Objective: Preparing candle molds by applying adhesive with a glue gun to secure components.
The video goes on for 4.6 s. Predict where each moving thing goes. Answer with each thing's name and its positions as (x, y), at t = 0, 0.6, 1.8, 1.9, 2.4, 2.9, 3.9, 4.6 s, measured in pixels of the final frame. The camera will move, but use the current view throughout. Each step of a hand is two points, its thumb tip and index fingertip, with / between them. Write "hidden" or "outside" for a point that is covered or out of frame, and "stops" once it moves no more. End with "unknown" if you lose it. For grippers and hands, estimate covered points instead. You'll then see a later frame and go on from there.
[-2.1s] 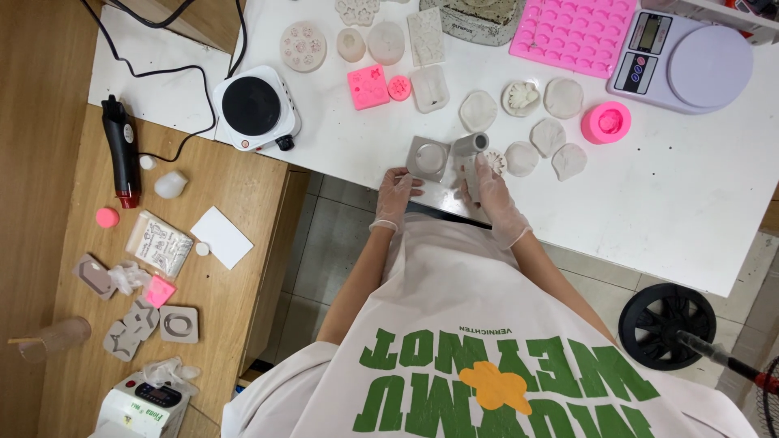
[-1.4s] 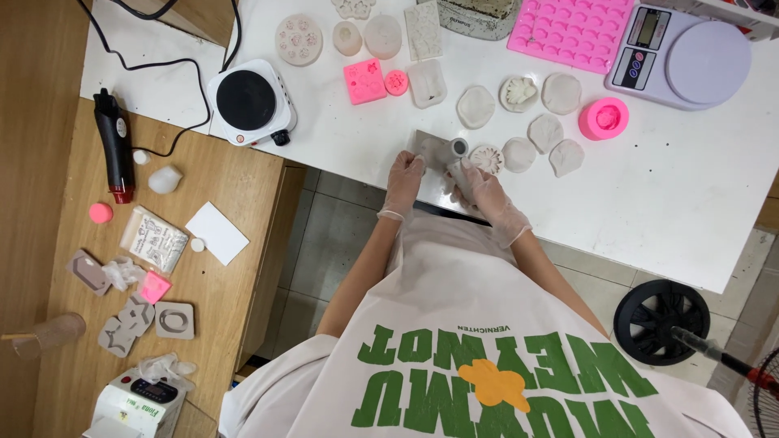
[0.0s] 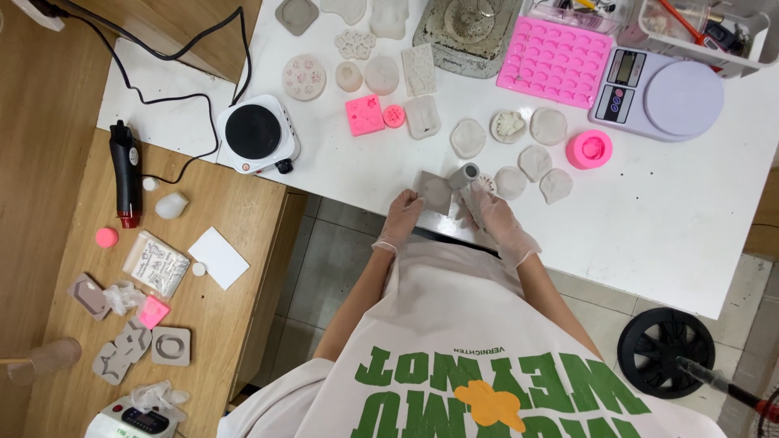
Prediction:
gray square silicone mold with round cavity: (433, 192) (432, 190) (433, 188) (431, 188) (430, 181) (442, 174) (428, 178) (420, 176)
white and gray handheld gun-shaped tool: (469, 187) (469, 190) (461, 204) (461, 205) (467, 200) (432, 188) (453, 197) (474, 191)
left hand: (421, 199)/(419, 203) (416, 192)/(418, 199) (419, 197)/(414, 197) (416, 197)/(413, 198) (414, 187)/(411, 194) (420, 188)/(418, 193) (416, 183)/(410, 191) (407, 176)/(407, 181)
right hand: (473, 191)/(471, 195) (457, 206)/(475, 195) (454, 220)/(458, 198) (461, 220)/(464, 203) (457, 219)/(471, 197) (426, 199)/(433, 184) (439, 209)/(458, 192) (467, 182)/(462, 193)

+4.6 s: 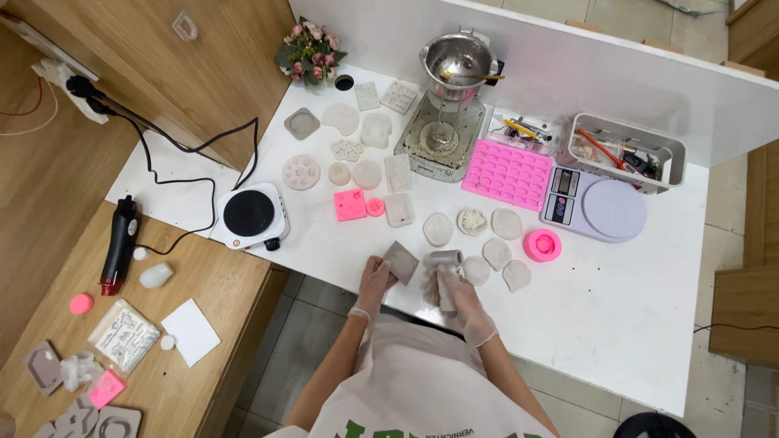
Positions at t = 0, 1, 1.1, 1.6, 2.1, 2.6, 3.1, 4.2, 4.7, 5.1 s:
gray square silicone mold with round cavity: (399, 262) (457, 224) (454, 222) (452, 223) (443, 229) (450, 230) (446, 227) (444, 232) stops
white and gray handheld gun-shaped tool: (446, 275) (464, 264) (475, 260) (471, 260) (461, 268) (461, 273) (461, 273) (473, 269) (472, 272) (469, 276)
left hand: (388, 261)/(388, 264) (433, 210)/(431, 212) (431, 211)/(429, 211) (428, 212)/(428, 213) (422, 207)/(429, 208) (458, 278)/(446, 199) (457, 265)/(438, 208) (459, 270)/(433, 199) stops
right hand: (439, 266)/(436, 277) (475, 248)/(457, 267) (485, 245)/(469, 261) (479, 245)/(465, 260) (469, 247)/(453, 265) (466, 252)/(455, 271) (467, 253)/(452, 274) (479, 250)/(466, 270) (476, 251)/(464, 271) (473, 255)/(461, 274)

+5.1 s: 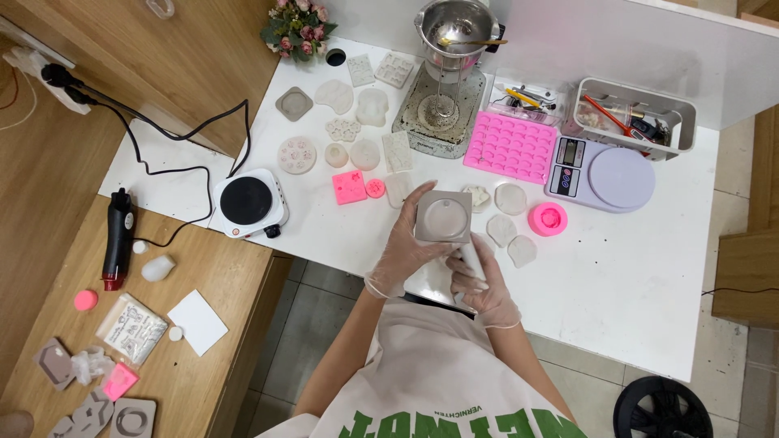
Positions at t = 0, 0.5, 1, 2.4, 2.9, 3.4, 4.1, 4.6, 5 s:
right hand: (473, 234)/(461, 254) (468, 236)/(457, 256) (464, 243)/(451, 262) (468, 244)/(454, 262) (483, 235)/(470, 255) (483, 232)/(474, 253) (465, 245)/(451, 265) (467, 247)/(452, 268) (474, 249)/(460, 266)

